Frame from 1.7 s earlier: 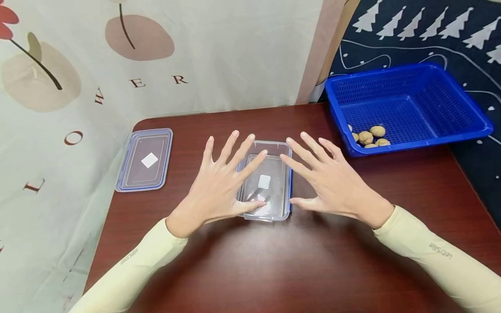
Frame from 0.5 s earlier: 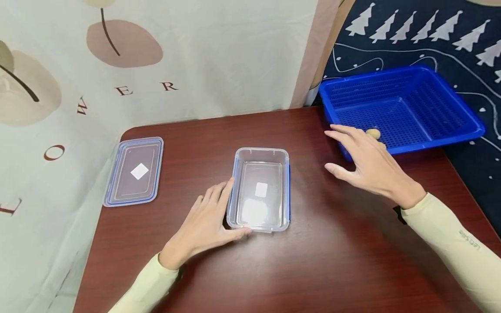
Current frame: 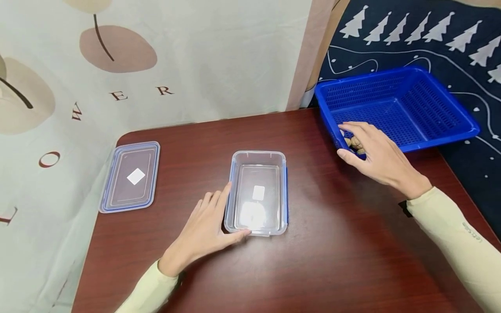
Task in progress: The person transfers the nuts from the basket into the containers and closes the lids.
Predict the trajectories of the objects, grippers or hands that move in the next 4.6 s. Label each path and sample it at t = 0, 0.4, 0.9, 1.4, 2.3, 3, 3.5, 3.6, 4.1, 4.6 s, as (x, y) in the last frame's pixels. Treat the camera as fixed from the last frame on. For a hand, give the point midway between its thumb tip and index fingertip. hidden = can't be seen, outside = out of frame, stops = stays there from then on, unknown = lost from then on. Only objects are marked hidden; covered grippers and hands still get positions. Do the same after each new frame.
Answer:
tan walnut: (356, 143) (356, 143) (356, 143) (357, 141) (357, 134) (347, 125) (326, 132) (322, 135) (291, 148) (266, 170)
right hand: (333, 139) (341, 131) (345, 131) (346, 138) (349, 134) (340, 124) (320, 132) (317, 135) (285, 149) (260, 170)

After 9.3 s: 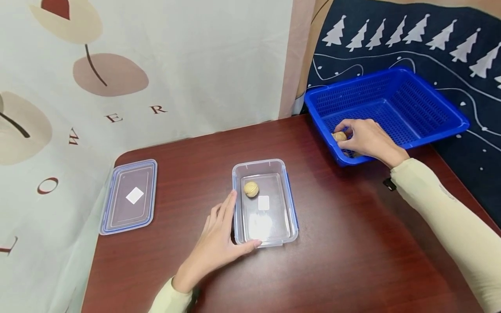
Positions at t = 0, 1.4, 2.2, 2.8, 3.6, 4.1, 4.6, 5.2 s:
tan walnut: (339, 136) (317, 140) (289, 159) (276, 172) (270, 182) stops
right hand: (330, 138) (310, 142) (282, 162) (268, 176) (262, 184) (262, 184) (274, 169) (291, 156)

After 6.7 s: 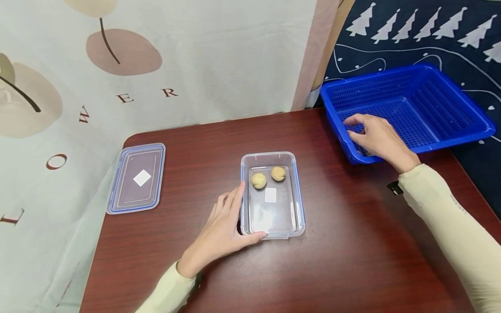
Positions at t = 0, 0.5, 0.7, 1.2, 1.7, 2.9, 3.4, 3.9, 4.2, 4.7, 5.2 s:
tan walnut: hidden hidden hidden (353, 139) (353, 131) (339, 129) (315, 147) (296, 164) (288, 172) (283, 181) (282, 184)
right hand: (340, 127) (342, 136) (343, 137) (344, 139) (344, 131) (332, 129) (308, 149) (288, 166) (281, 174) (274, 183) (274, 185)

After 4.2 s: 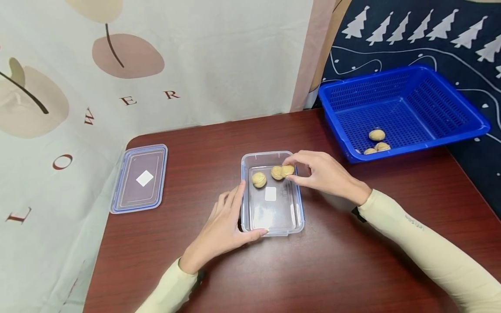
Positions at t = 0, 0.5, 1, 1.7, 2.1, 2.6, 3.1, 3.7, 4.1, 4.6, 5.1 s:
tan walnut: (287, 170) (283, 179) (281, 182) stops
right hand: (280, 173) (274, 181) (273, 183) (279, 177) (288, 166) (316, 146) (338, 136) (356, 136) (365, 138) (368, 140) (372, 148)

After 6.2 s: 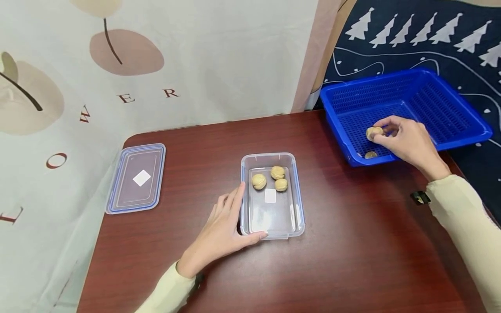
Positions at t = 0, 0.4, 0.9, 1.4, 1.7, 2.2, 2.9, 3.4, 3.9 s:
tan walnut: (374, 133) (370, 130) (359, 132) (344, 137) (335, 142) (318, 154) (294, 176) (285, 186) (285, 190)
right hand: (367, 130) (364, 127) (353, 130) (339, 138) (330, 144) (313, 156) (288, 178) (278, 187) (277, 192)

